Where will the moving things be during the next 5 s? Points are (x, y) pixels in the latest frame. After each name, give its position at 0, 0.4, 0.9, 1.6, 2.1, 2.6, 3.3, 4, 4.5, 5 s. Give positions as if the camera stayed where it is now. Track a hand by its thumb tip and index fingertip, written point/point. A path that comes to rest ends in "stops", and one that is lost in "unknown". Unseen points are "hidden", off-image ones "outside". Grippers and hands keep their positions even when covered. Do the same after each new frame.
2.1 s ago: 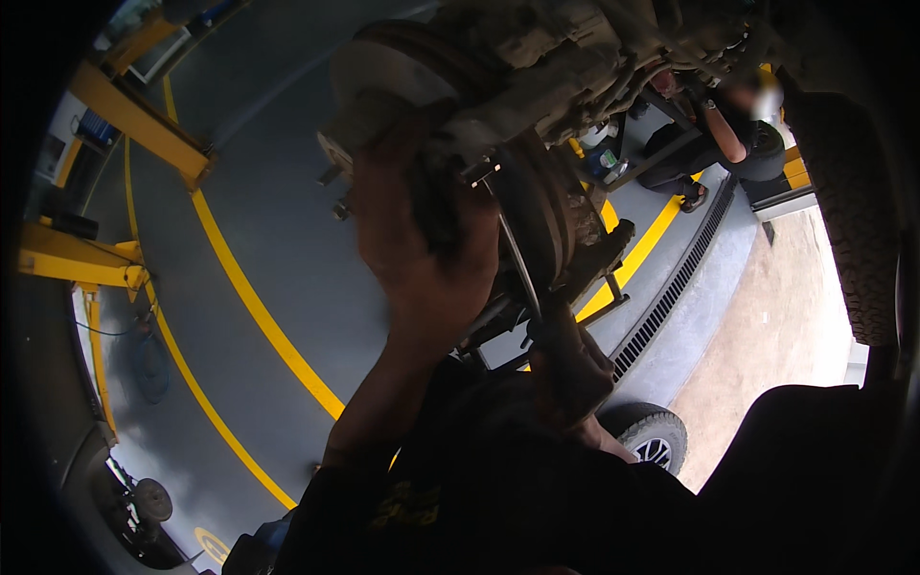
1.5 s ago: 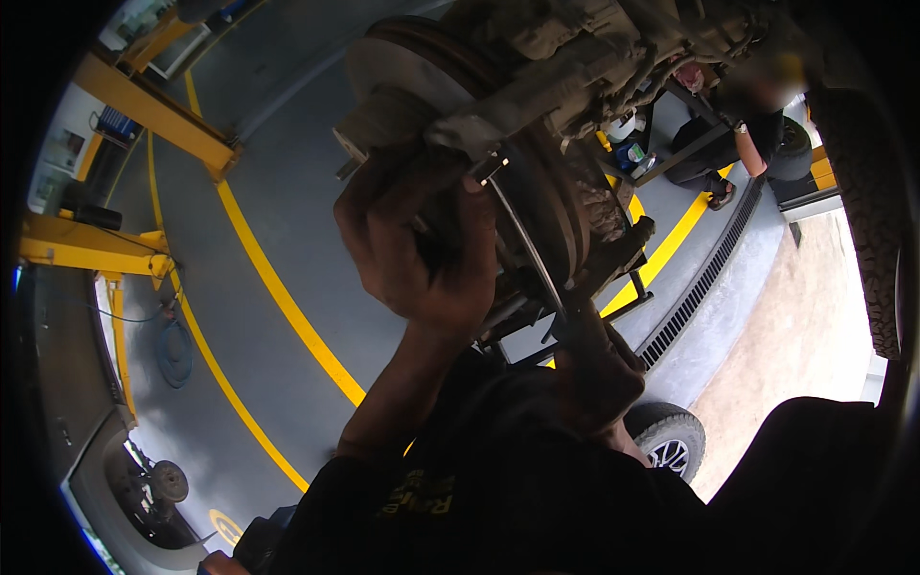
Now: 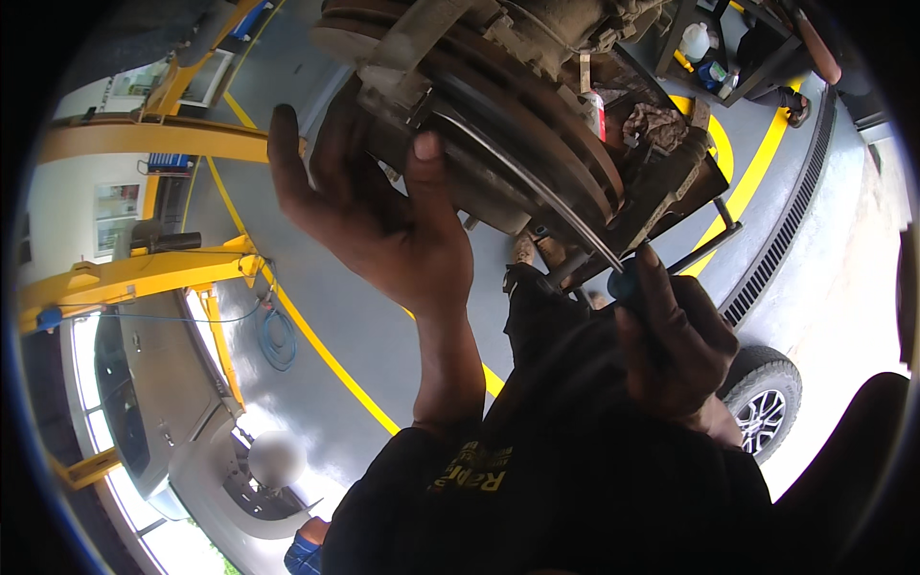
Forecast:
flathead screwdriver with dark green handle: (589, 237) (597, 237) (610, 223) (605, 228) (601, 238) (588, 245) (577, 243) (550, 91) (554, 86) (659, 221)
left hand: (411, 127)/(330, 104) (422, 115)/(340, 83) (420, 126)/(363, 110) (417, 120)/(387, 140) (400, 121)/(375, 140) (395, 122)/(360, 136) (417, 172)/(388, 157) (515, 162)/(582, 171) (502, 164)/(573, 166) (411, 140)/(510, 78)
right hand: (623, 306)/(641, 244) (645, 308)/(660, 242) (660, 293)/(675, 232) (659, 299)/(667, 239) (649, 302)/(664, 241) (658, 319)/(656, 272) (615, 317)/(626, 254) (663, 294)/(680, 229) (656, 283)/(676, 224) (666, 288)/(685, 229)

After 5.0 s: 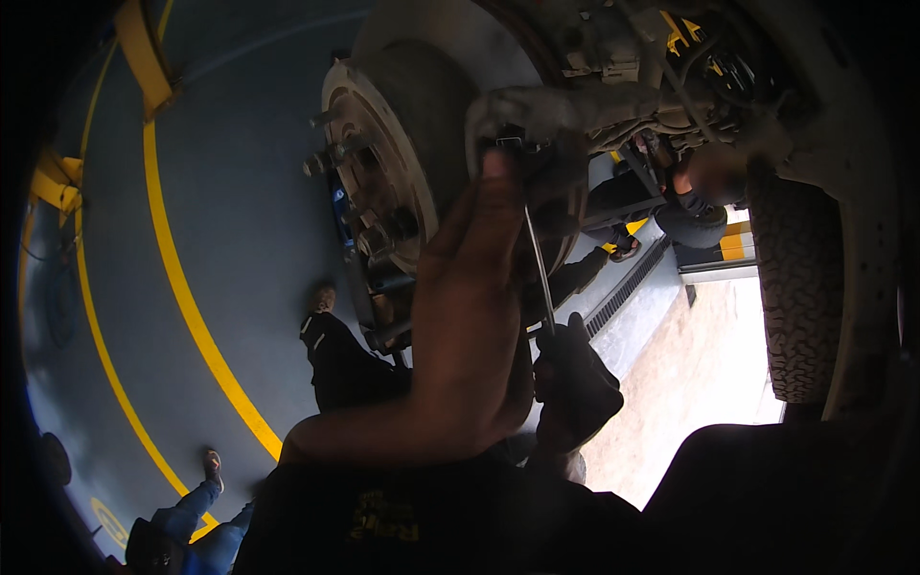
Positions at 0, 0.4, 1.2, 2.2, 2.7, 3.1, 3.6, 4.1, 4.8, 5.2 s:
flathead screwdriver with dark green handle: (548, 305) (552, 306) (546, 330) (521, 316) (504, 317) (495, 321) (489, 344) (508, 346) (507, 348) (519, 346)
left hand: (486, 157)/(545, 161) (501, 152)/(555, 181) (517, 159)/(564, 179) (487, 154)/(542, 173) (509, 146)/(545, 157) (512, 154)/(551, 142) (499, 163)/(536, 149) (487, 164)/(515, 136) (376, 135)/(539, 152) (395, 141)/(514, 144)
right hand: (539, 358)/(569, 315) (547, 357)/(568, 321) (507, 344)/(532, 309) (492, 348)/(518, 309) (499, 364)/(527, 320) (493, 377)/(526, 330) (498, 407)/(526, 347) (526, 418)/(569, 366) (538, 426)/(559, 375) (542, 426)/(561, 383)

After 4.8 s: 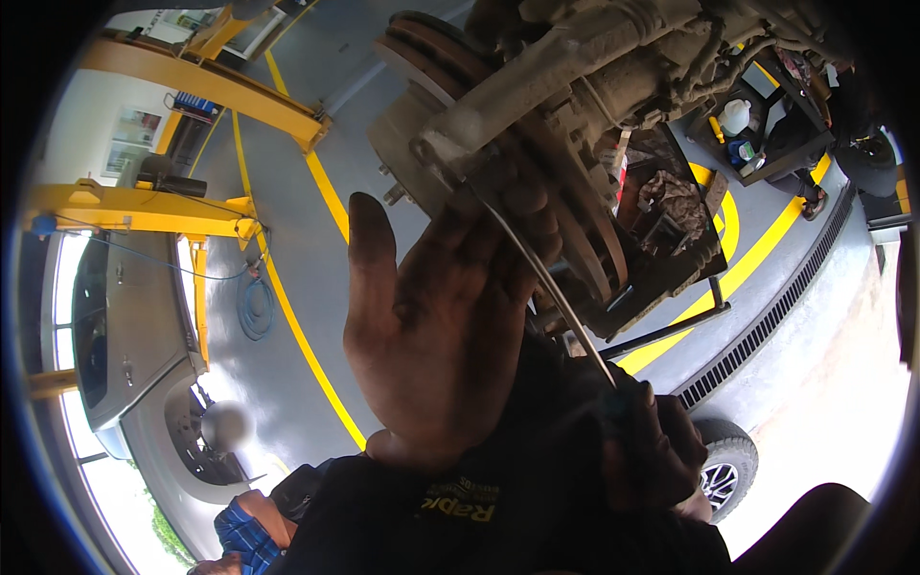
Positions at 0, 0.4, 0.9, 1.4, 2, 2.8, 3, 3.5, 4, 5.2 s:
flathead screwdriver with dark green handle: (588, 345) (596, 345) (612, 348) (594, 324) (582, 327) (715, 228) (758, 242) (495, 348) (425, 302) (440, 350)
small metal brake pad clip: (450, 172) (450, 172) (478, 159) (501, 160) (493, 153) (504, 230) (506, 239) (508, 253) (508, 253) hidden
left hand: (346, 218)/(500, 160) (365, 212)/(491, 155) (434, 203)/(516, 169) (472, 196)/(514, 168) (478, 212)/(517, 178) (302, 164)/(325, 130) (356, 208)/(374, 189) (456, 272)/(475, 274) (425, 292)/(429, 295) (415, 335)/(422, 329)
right hand: (619, 430)/(630, 382) (619, 432)/(622, 394) (626, 453)/(657, 383) (607, 395)/(626, 353) (593, 388)/(611, 356) (677, 286)/(720, 250) (707, 283)/(764, 249) (492, 310)/(500, 293) (490, 275)/(494, 271) (582, 297)/(572, 279)

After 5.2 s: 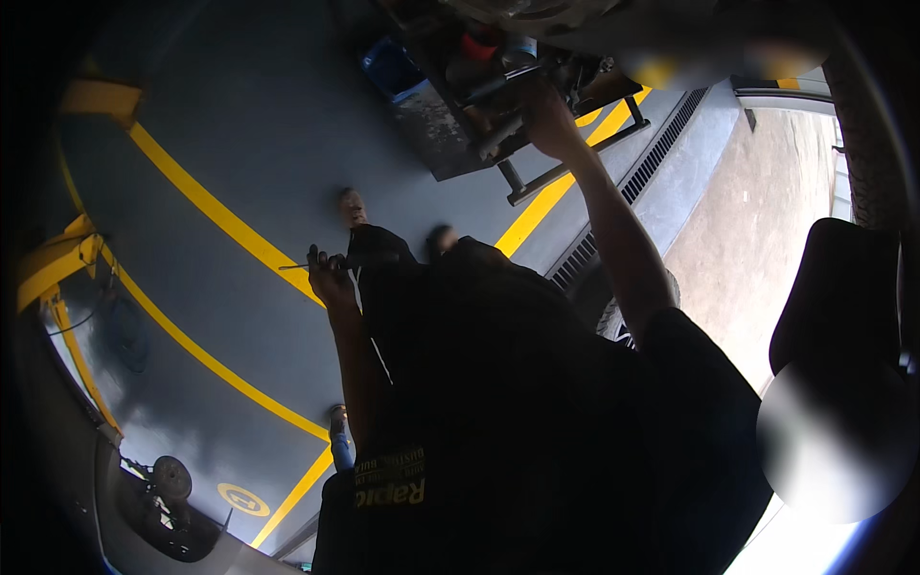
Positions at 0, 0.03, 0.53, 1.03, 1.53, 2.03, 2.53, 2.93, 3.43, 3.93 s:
flathead screwdriver with dark green handle: (345, 262) (342, 266) (319, 218) (345, 184) (479, 131) (579, 107) (570, 73) (561, 66) (534, 76) (534, 28)
small metal brake pad clip: hidden hidden hidden hidden (594, 113) (639, 112) (640, 53) (642, 31) (619, 33) outside
left hand: (310, 255)/(314, 246) (307, 257)/(311, 248) (292, 198)/(299, 192) (316, 159)/(325, 151) (476, 75)/(496, 96) (639, 92)/(615, 88) (621, 33)/(613, 53) (617, 19)/(602, 29) (592, 25)/(577, 30) outside
right hand: (514, 127)/(500, 110) (518, 137)/(499, 120) (561, 125)/(546, 108) (522, 118)/(512, 107) (612, 112)/(594, 108) (663, 102)/(637, 106) (653, 87)/(652, 59) (674, 47)/(639, 41) (665, 41)/(618, 40) (680, 4)/outside

